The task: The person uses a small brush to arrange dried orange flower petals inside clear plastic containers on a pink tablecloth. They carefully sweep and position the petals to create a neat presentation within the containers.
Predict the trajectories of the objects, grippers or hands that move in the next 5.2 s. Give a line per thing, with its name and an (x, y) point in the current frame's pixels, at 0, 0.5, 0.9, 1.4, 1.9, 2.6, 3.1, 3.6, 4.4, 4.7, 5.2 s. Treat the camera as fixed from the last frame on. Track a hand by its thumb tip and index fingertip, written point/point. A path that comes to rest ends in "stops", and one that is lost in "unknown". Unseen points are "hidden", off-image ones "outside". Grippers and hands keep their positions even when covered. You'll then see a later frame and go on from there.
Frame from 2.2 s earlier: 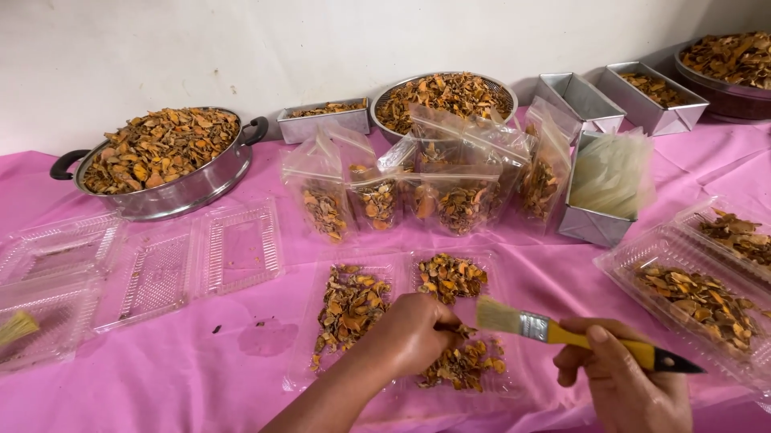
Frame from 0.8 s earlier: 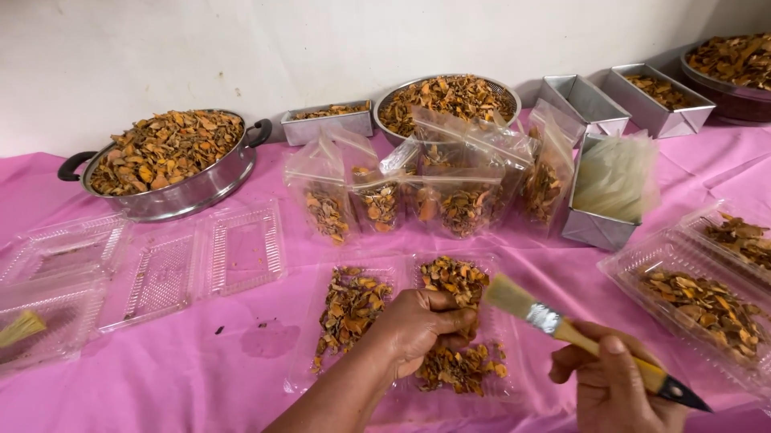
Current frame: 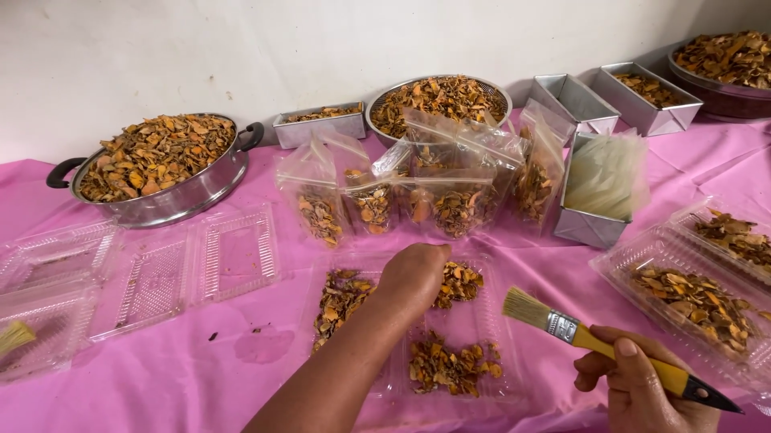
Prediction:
yellow-handled paintbrush: (610, 346) (606, 348) (610, 350) (560, 366) (557, 350) (596, 337) (606, 344) (537, 347) (539, 335) (539, 337) (546, 339)
left hand: (423, 278)/(451, 249) (461, 387)/(461, 388) (460, 366)/(460, 379) (456, 312)/(457, 292) (461, 327)/(463, 308) (452, 264)/(461, 248) (453, 305)/(471, 303) (439, 351)/(463, 319) (463, 378)/(465, 382) (434, 383)/(452, 384) (474, 362)/(506, 369)
right hand: (623, 343)/(598, 330) (620, 348)/(594, 332) (624, 351)/(599, 336) (571, 364)/(550, 351) (575, 351)/(548, 345) (610, 332)/(588, 322) (621, 342)/(598, 331) (540, 346)/(523, 336) (540, 335)/(526, 326) (541, 335)/(526, 328) (546, 341)/(531, 328)

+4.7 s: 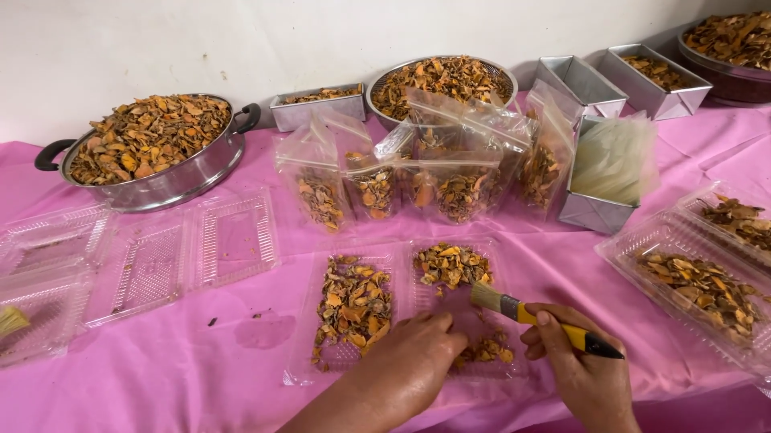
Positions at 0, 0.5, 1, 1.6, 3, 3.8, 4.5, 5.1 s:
yellow-handled paintbrush: (540, 319) (547, 321) (582, 325) (548, 333) (607, 325) (550, 317) stops
left hand: (435, 365)/(453, 366) (476, 343)/(508, 351) (467, 314)/(468, 302) (461, 310)/(464, 295) (463, 278)/(466, 281) (476, 358)/(482, 343) (493, 348)/(499, 334) (462, 385)/(504, 383)
right hand: (543, 317)/(527, 311) (548, 323)/(532, 311) (599, 331)/(576, 309) (565, 334)/(544, 322) (617, 318)/(597, 309) (552, 318)/(539, 309) stops

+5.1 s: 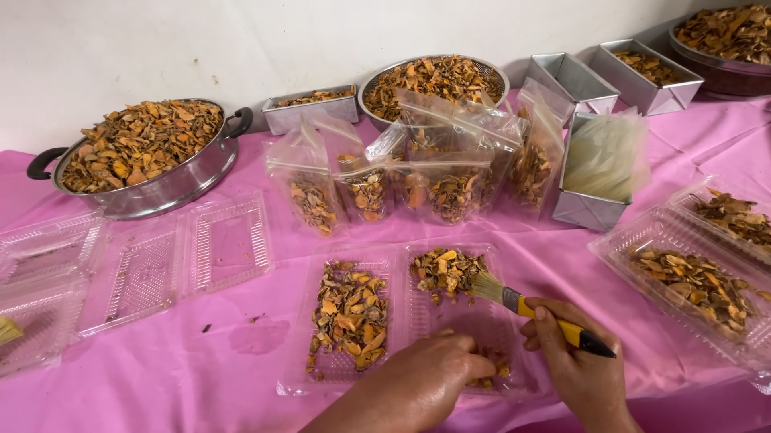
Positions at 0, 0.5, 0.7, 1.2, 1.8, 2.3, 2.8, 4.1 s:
yellow-handled paintbrush: (540, 312) (537, 310) (545, 314) (589, 326) (561, 348) (610, 334) (574, 333) (535, 319)
left hand: (457, 383)/(499, 380) (457, 377)/(474, 382) (468, 384)/(474, 385) (458, 344)/(475, 345) (444, 294)/(443, 276) (429, 259)/(454, 247) (471, 341)/(479, 337) (486, 377)/(500, 368)
right hand: (540, 315)/(529, 304) (540, 314)/(528, 303) (547, 319)/(535, 307) (602, 332)/(581, 313) (566, 347)/(546, 334) (621, 327)/(599, 317) (573, 333)/(554, 318) (531, 327)/(522, 312)

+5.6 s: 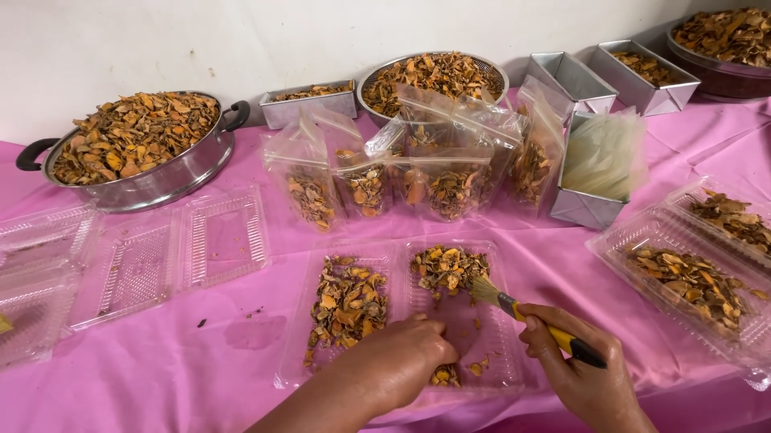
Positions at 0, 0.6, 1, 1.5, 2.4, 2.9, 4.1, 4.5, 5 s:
yellow-handled paintbrush: (532, 318) (534, 319) (556, 320) (545, 345) (599, 320) (595, 324) (552, 330) (563, 322) (563, 326)
left hand: (426, 382)/(451, 373) (413, 367)/(422, 379) (441, 341)/(454, 352) (445, 305)/(444, 295) (418, 270)/(453, 249) (432, 344)/(439, 356) (417, 339)/(444, 341) (438, 371)/(473, 373) (438, 383)/(439, 388)
right hand: (532, 328)/(522, 312) (532, 331)/(525, 312) (558, 326)/(541, 306) (555, 343)/(532, 332) (611, 313)/(587, 302) (604, 318)/(580, 306) (555, 328)/(529, 318) (564, 321)/(541, 313) (565, 328)/(544, 318)

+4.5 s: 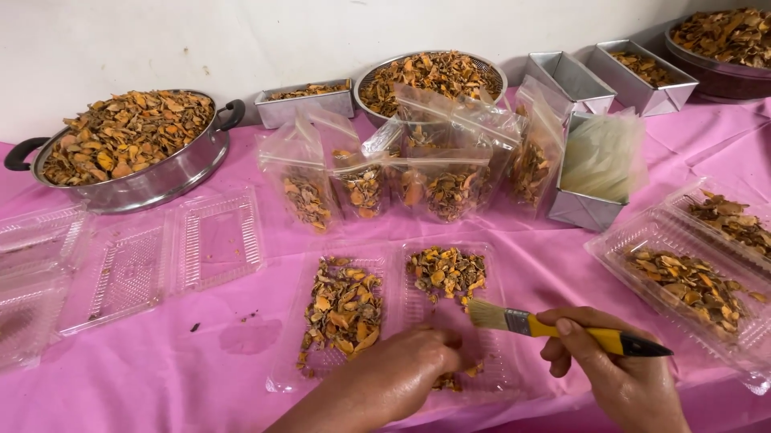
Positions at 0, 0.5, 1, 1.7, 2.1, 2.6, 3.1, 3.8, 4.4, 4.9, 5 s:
yellow-handled paintbrush: (561, 328) (561, 333) (550, 333) (549, 335) (547, 332) (556, 333) (577, 327) (589, 327) (540, 328) stops
left hand: (434, 380)/(470, 381) (434, 390)/(436, 396) (430, 384)/(446, 394) (451, 393)/(478, 401) (448, 398)/(462, 407) (457, 310)/(461, 297) (453, 270)/(454, 258) (462, 344)/(473, 342) (467, 379)/(469, 382) (463, 416)/(470, 390) (463, 412)/(486, 402)
right hand: (563, 328)/(539, 319) (563, 335)/(541, 324) (551, 336)/(533, 322) (549, 338)/(532, 325) (548, 334)/(531, 322) (575, 346)/(546, 327) (590, 323)/(568, 314) (596, 323)/(574, 308) (540, 332)/(525, 318) (540, 335)/(526, 319) (535, 336)/(522, 319)

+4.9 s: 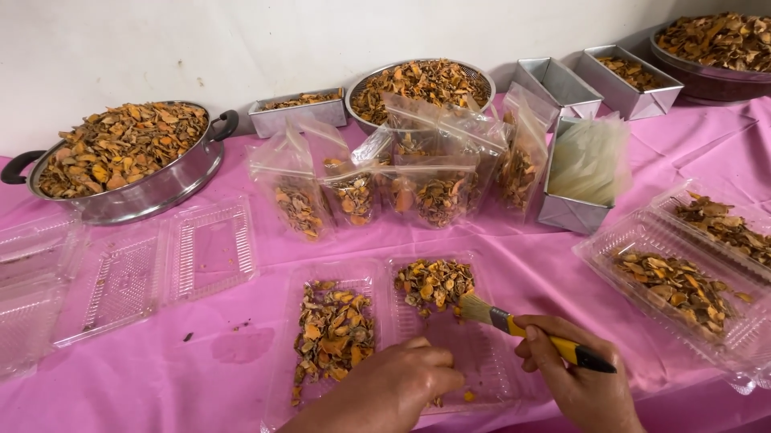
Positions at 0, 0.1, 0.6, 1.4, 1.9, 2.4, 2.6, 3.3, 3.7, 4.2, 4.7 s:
yellow-handled paintbrush: (532, 331) (528, 333) (529, 329) (532, 330) (532, 330) (530, 330) (534, 330) (573, 326) (570, 332) (576, 331) (566, 334)
left hand: (455, 418)/(462, 393) (454, 415)/(478, 404) outside/(444, 414) (451, 393)/(447, 395) (455, 392)/(449, 393) (458, 378)/(445, 398) (438, 397)/(436, 411) (454, 352)/(465, 338) (438, 274)/(439, 259) (438, 274)/(471, 258) (445, 268)/(448, 269)
right hand: (531, 337)/(517, 321) (526, 338)/(513, 321) (528, 334)/(515, 320) (530, 337)/(518, 321) (530, 337)/(518, 321) (527, 336)/(516, 322) (532, 336)/(519, 320) (582, 331)/(560, 313) (579, 330)/(559, 318) (581, 326)/(562, 315) (570, 334)/(554, 318)

